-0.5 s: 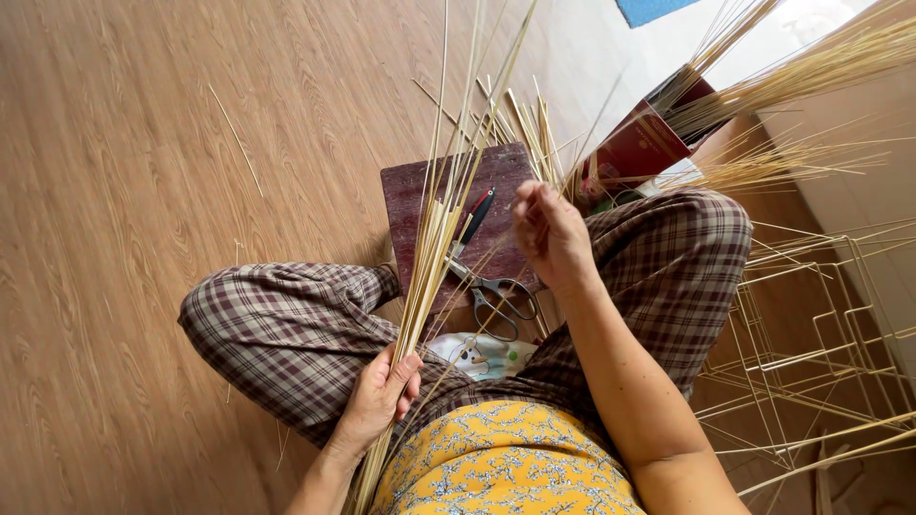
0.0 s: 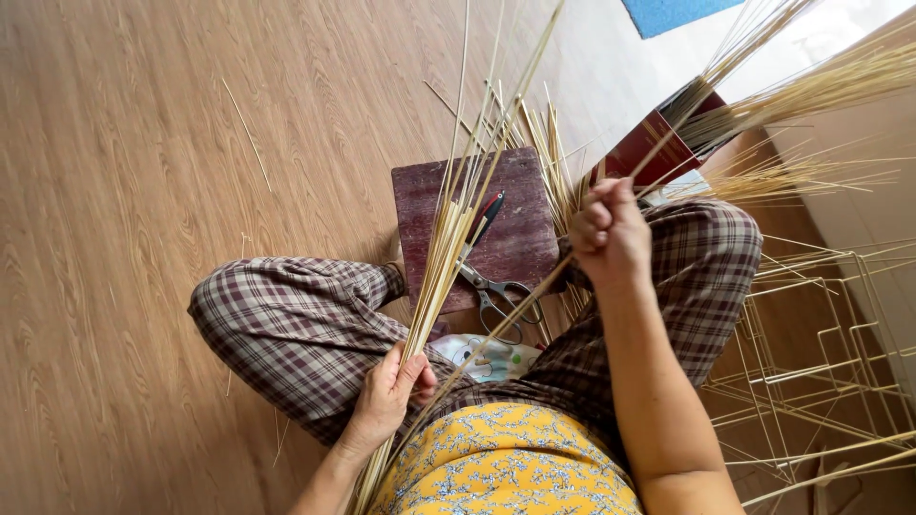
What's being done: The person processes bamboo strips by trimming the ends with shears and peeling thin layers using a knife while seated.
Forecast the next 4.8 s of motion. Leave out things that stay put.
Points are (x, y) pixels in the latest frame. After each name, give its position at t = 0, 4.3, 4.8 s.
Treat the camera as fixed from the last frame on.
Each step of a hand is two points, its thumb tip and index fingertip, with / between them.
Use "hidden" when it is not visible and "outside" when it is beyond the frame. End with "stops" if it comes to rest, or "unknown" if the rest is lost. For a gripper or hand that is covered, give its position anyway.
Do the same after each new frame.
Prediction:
small bunch of long bamboo strips: (580, 250) outside outside
right hand: (631, 177)/(602, 197) outside/(851, 195) outside

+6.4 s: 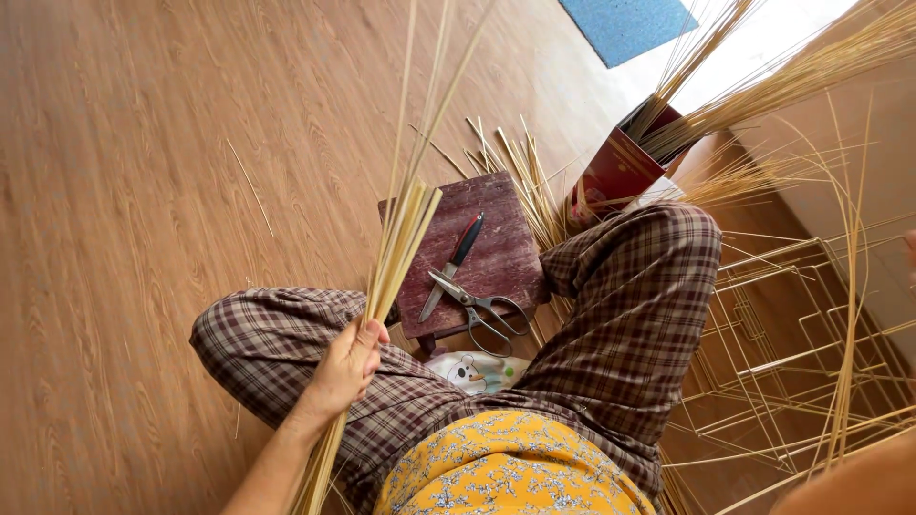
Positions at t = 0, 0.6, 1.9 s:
thick bundle of bamboo strips: (371, 322) (408, 350) (410, 388)
left hand: (368, 321)/(383, 343) (390, 399)/(394, 399) (373, 443)/(381, 442)
right hand: (879, 274)/(862, 253) (532, 166)/(519, 147) outside/(909, 66)

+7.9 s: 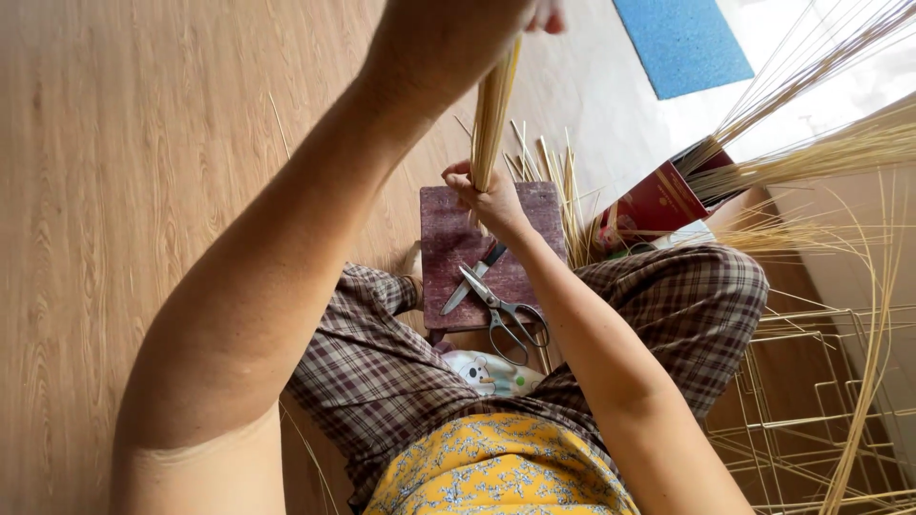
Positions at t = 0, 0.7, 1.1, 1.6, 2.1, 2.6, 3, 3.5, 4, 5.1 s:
thick bundle of bamboo strips: (491, 114) (393, 264) (426, 337) (430, 346) (423, 361) (424, 370) (422, 375) (422, 377) (418, 380) (405, 398)
black-handled shears: (499, 308) (499, 308) (499, 308) (499, 308) (500, 302) (566, 248) (462, 227) (461, 253) (491, 253) (499, 297)
left hand: outside/(547, 19) (431, 217)/(431, 248) (419, 366)/(422, 387) (436, 336)/(441, 356) (421, 330)/(443, 350) (431, 339)/(451, 351) (436, 340)/(454, 356) (436, 342)/(453, 356) (433, 339)/(447, 355) (436, 343)/(441, 365)
right hand: (443, 178)/(443, 175) (412, 349)/(383, 301) (436, 287)/(431, 282) (465, 290)/(456, 288) (500, 343)/(513, 323) (552, 291)/(549, 256) (468, 269)/(465, 231) (474, 300)/(464, 262) (498, 300)/(488, 258) (488, 328)/(478, 334)

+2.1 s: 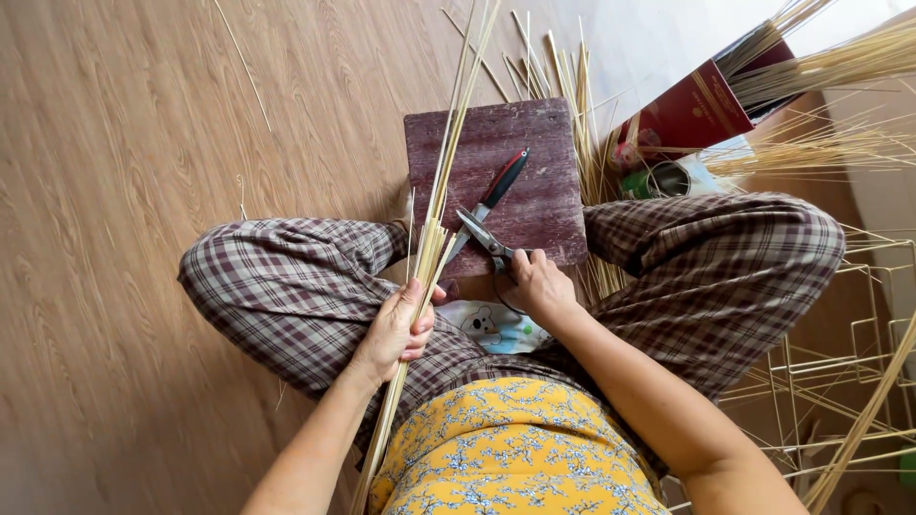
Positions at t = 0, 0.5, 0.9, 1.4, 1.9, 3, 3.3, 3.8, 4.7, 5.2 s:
thick bundle of bamboo strips: (415, 315) (416, 325) (414, 332) (415, 333) (410, 337) (399, 353) (399, 354) (397, 356) (395, 362) (390, 371)
black-handled shears: (498, 252) (575, 200) (428, 185) (435, 219) (476, 218) (492, 261) (492, 260) (486, 263) (494, 285) (490, 293)
left hand: (411, 282)/(438, 301) (422, 292)/(447, 303) (427, 295)/(449, 308) (428, 296)/(449, 307) (424, 293)/(442, 308) (430, 293)/(437, 316) (431, 294)/(438, 318) (431, 297)/(437, 321) (431, 304)/(444, 339) (434, 314)/(445, 350)
right hand: (505, 284)/(519, 262) (561, 235)/(558, 190) (460, 213)/(453, 167) (468, 248)/(454, 205) (496, 249)/(483, 199) (487, 277)/(478, 278) (489, 274)/(483, 277) (473, 282)/(479, 284) (477, 307)/(492, 307) (477, 317)/(486, 312)

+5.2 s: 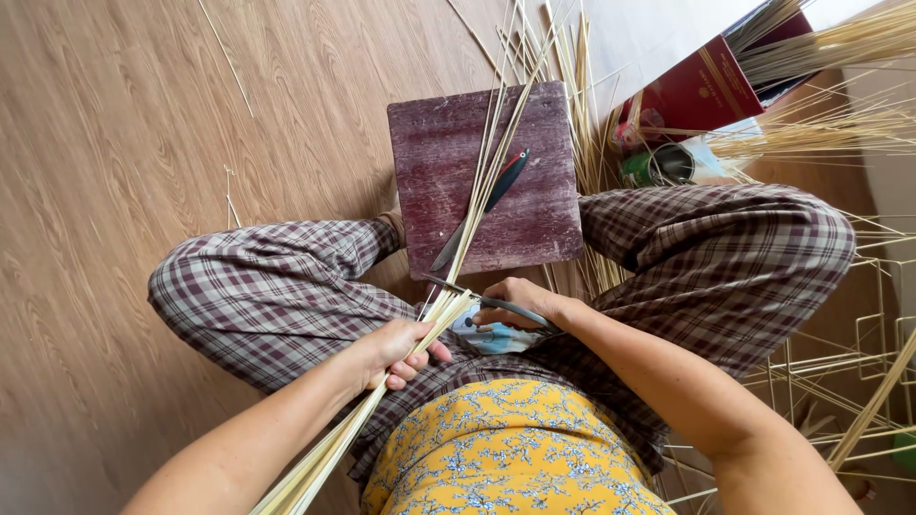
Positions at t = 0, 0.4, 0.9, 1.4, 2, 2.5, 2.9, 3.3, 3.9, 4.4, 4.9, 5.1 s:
thick bundle of bamboo strips: (386, 379) (385, 385) (366, 405) (363, 408) (372, 404) (213, 254) (177, 30) (633, 153) (342, 69) (453, 42) (459, 120) (457, 125)
black-handled shears: (487, 300) (488, 305) (489, 308) (488, 310) (498, 311) (552, 246) (544, 231) (542, 243) (536, 270) stops
small bunch of short bamboo strips: hidden hidden (498, 169) (498, 169) (498, 169) (498, 169) (498, 169) (498, 169) (498, 169) (524, 172) (549, 159) (580, 147)
left hand: (431, 320)/(442, 356) (431, 324)/(445, 355) (428, 326)/(443, 358) (430, 329)/(445, 360) (424, 335)/(439, 365) (255, 151)/(277, 190) (405, 2)/outside (786, 213)/(781, 118) (350, 57)/(349, 83) (389, 86)/(371, 97) (430, 155)/(412, 152) (430, 162)/(412, 165)
right hand: (475, 322)/(485, 315) (470, 321)/(485, 318) (475, 331)/(492, 328) (472, 328)/(486, 327) (488, 336)/(501, 310) (558, 263)/(572, 244) (526, 248)/(554, 197) (527, 143)/(505, 161) (530, 100)/(515, 61) (546, 163)/(538, 146) (557, 153)/(564, 150) (584, 143)/(583, 144)

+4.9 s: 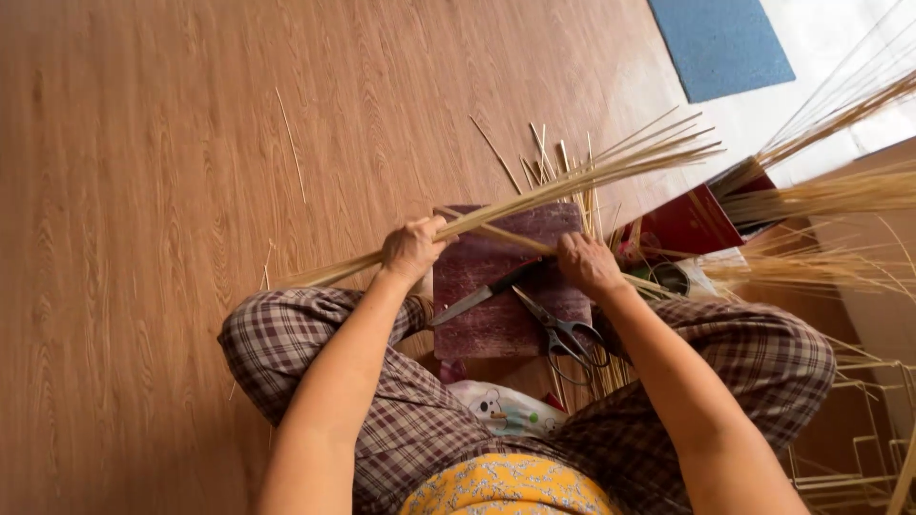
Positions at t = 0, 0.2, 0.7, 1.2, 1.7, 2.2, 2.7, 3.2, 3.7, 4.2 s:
thick bundle of bamboo strips: (487, 215) (483, 219) (480, 253) (496, 263) (499, 259) (491, 258) (488, 253) (510, 261) (510, 261) (502, 258)
small bunch of short bamboo strips: (558, 255) (586, 248) (730, 323) (612, 320) (575, 277) (615, 202) (629, 204) (641, 197) (496, 238) (311, 184)
left hand: (459, 239)/(443, 235) (457, 245)/(441, 245) (467, 264)/(474, 247) (483, 284)/(490, 249) (483, 270)/(489, 249) (552, 245)/(571, 230) (515, 234)/(518, 226) (478, 166)/(503, 157) (496, 246)/(517, 236) (288, 154)/(328, 151)
right hand: (562, 251)/(568, 249) (586, 246)/(585, 246) (757, 340)/(758, 329) (638, 344)/(622, 334) (588, 285)/(586, 277) (656, 227)/(651, 216) (655, 236)/(652, 225) (642, 211)/(632, 203) (503, 264)/(496, 258) (551, 264)/(545, 241)

